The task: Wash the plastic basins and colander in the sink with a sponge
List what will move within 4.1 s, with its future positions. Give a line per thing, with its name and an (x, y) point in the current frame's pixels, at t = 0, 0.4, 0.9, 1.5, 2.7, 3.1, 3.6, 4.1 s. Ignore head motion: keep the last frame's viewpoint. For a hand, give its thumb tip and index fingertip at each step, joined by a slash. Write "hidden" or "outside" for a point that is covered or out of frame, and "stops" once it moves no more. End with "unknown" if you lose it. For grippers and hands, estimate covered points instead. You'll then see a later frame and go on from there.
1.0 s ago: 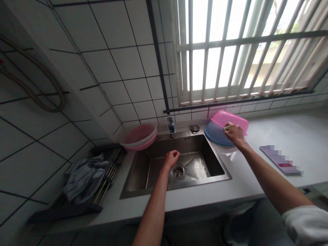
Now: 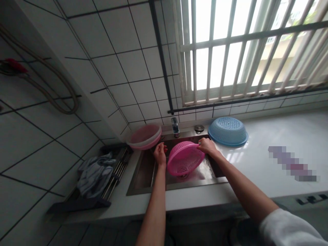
pink plastic colander: (186, 159) (180, 151) (182, 152) (183, 157) (180, 159) stops
left hand: (162, 144)/(164, 143) (176, 124)/(176, 117) (177, 120)/(180, 118) (177, 148)/(170, 140) (170, 154)/(173, 146) (174, 154)/(174, 144) (173, 154)/(172, 144) (171, 152)/(170, 144)
right hand: (198, 147)/(199, 146) (194, 147)/(196, 148) (195, 147)/(197, 148) (195, 148)/(195, 148) (193, 152)/(193, 149) stops

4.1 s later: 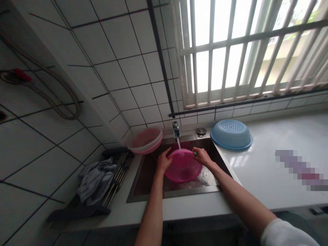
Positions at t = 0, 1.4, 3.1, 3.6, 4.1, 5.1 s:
pink plastic colander: (182, 165) (187, 162) (191, 163) (196, 162) (194, 158) (200, 162)
green scouring sponge: (195, 154) (197, 150) (195, 167) (190, 161) hidden (188, 155)
left hand: (173, 157)/(172, 148) (182, 153)/(178, 146) (182, 156)/(181, 157) (184, 155)/(185, 160) (182, 153)/(184, 157) (184, 153)/(189, 157)
right hand: (194, 156)/(193, 155) (196, 153)/(194, 151) (189, 162)/(189, 162) (191, 160)/(187, 155) unknown

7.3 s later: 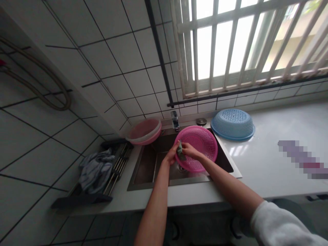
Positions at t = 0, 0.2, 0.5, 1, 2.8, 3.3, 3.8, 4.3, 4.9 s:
pink plastic colander: (197, 148) (199, 152) (195, 150) (197, 153) hidden (197, 155) stops
green scouring sponge: (180, 151) (187, 139) (180, 159) (180, 157) (181, 152) (182, 150) (180, 149) (178, 157) (180, 149)
left hand: (180, 141)/(184, 145) (184, 144)/(186, 141) (180, 142)/(180, 139) (181, 142)/(183, 141) unknown
right hand: (180, 150)/(178, 149) (185, 141)/(185, 139) (181, 160)/(179, 160) (180, 157)/(179, 156) (182, 149)/(181, 149) (182, 147)/(182, 148) (181, 149)/(180, 149) (178, 155)/(177, 155) (180, 149)/(180, 148)

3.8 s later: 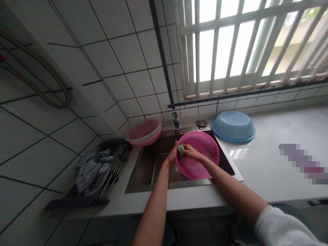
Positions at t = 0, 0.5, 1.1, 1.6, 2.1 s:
green scouring sponge: (180, 151) (179, 159) (181, 151) (179, 154) (180, 157)
right hand: (182, 150)/(181, 151) (179, 157)/(178, 157) (181, 150)/(180, 150) (179, 153)/(180, 154) (178, 156)/(178, 157)

